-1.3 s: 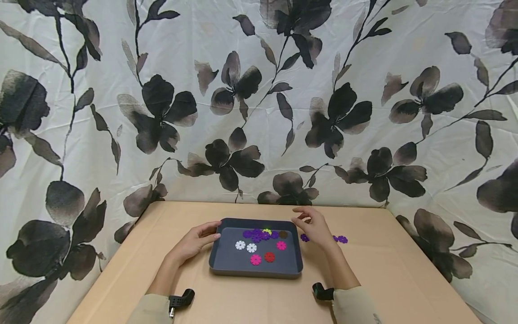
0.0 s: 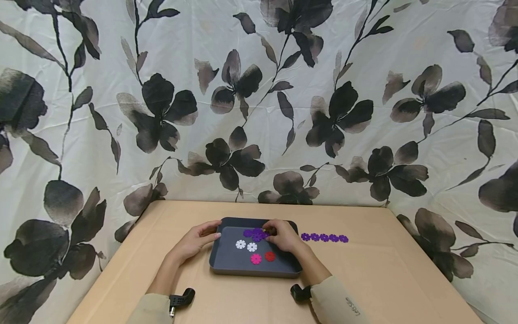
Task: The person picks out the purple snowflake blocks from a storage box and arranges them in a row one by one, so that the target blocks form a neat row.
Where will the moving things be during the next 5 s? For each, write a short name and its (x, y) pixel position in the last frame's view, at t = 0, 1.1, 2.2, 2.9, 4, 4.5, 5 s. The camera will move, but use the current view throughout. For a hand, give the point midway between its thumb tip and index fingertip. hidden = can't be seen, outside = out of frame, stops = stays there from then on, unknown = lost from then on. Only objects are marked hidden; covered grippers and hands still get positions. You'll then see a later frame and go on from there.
purple snowflake block: (265, 235) (266, 233) (308, 217) (336, 218) (353, 234) (354, 237) (353, 238)
right hand: (262, 235) (262, 232) (307, 217) (337, 218) (352, 235) (354, 240) (340, 217)

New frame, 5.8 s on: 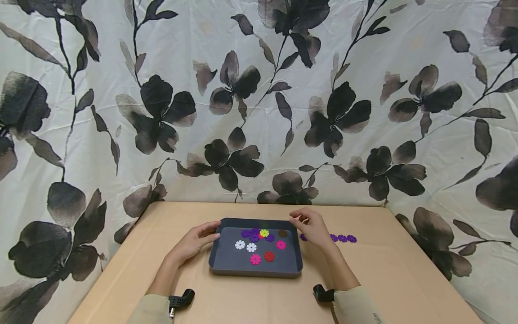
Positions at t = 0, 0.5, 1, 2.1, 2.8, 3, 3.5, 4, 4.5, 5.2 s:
purple snowflake block: (270, 238) (270, 238) (270, 237) (269, 238) (271, 235) (272, 231) (297, 217) (327, 213) (342, 218) (356, 229)
right hand: (289, 219) (269, 231) (266, 237) (266, 241) (267, 238) (269, 233) (295, 219) (327, 214) (344, 219) (356, 231)

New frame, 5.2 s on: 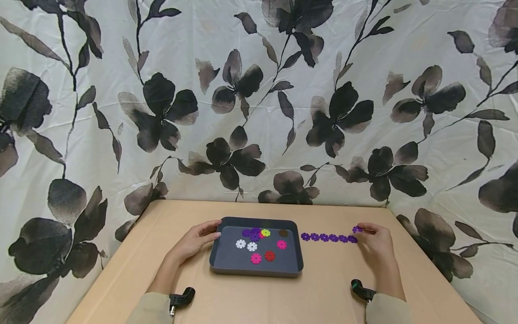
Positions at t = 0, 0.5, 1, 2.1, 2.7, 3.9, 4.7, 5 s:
purple snowflake block: (357, 229) (362, 236) hidden (362, 239) stops
right hand: (357, 231) (362, 238) (361, 235) (297, 214) (264, 224) (253, 240) stops

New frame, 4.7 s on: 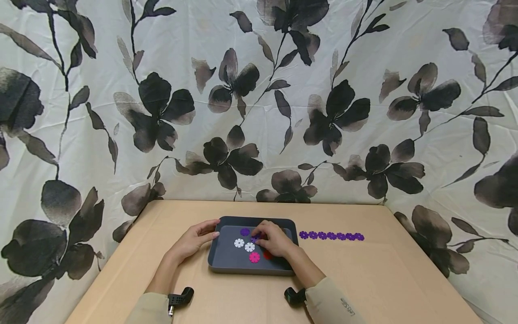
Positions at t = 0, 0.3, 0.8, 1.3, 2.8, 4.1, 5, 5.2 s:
purple snowflake block: (255, 238) (255, 237) (263, 228) (297, 216) (362, 221) (368, 234) stops
right hand: (252, 241) (252, 241) (260, 230) (295, 216) (364, 221) (371, 235) (370, 215) (360, 208)

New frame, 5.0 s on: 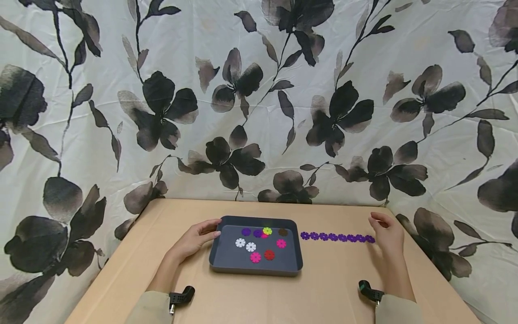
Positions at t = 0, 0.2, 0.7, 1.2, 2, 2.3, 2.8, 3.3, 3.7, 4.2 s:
right hand: (372, 217) (362, 209) (305, 211) (269, 221) (255, 230) stops

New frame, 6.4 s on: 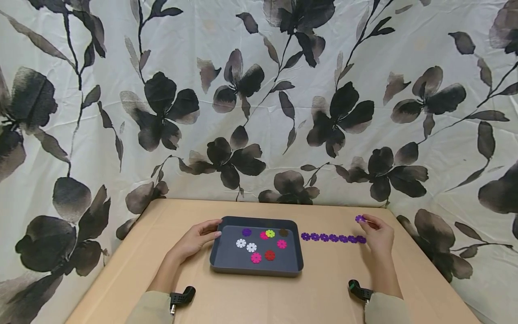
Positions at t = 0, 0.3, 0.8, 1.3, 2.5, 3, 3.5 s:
purple snowflake block: (360, 219) (367, 221) (379, 236) (380, 240) stops
right hand: (363, 219) (370, 222) (384, 236) (385, 239) (386, 230) (357, 210) (315, 205)

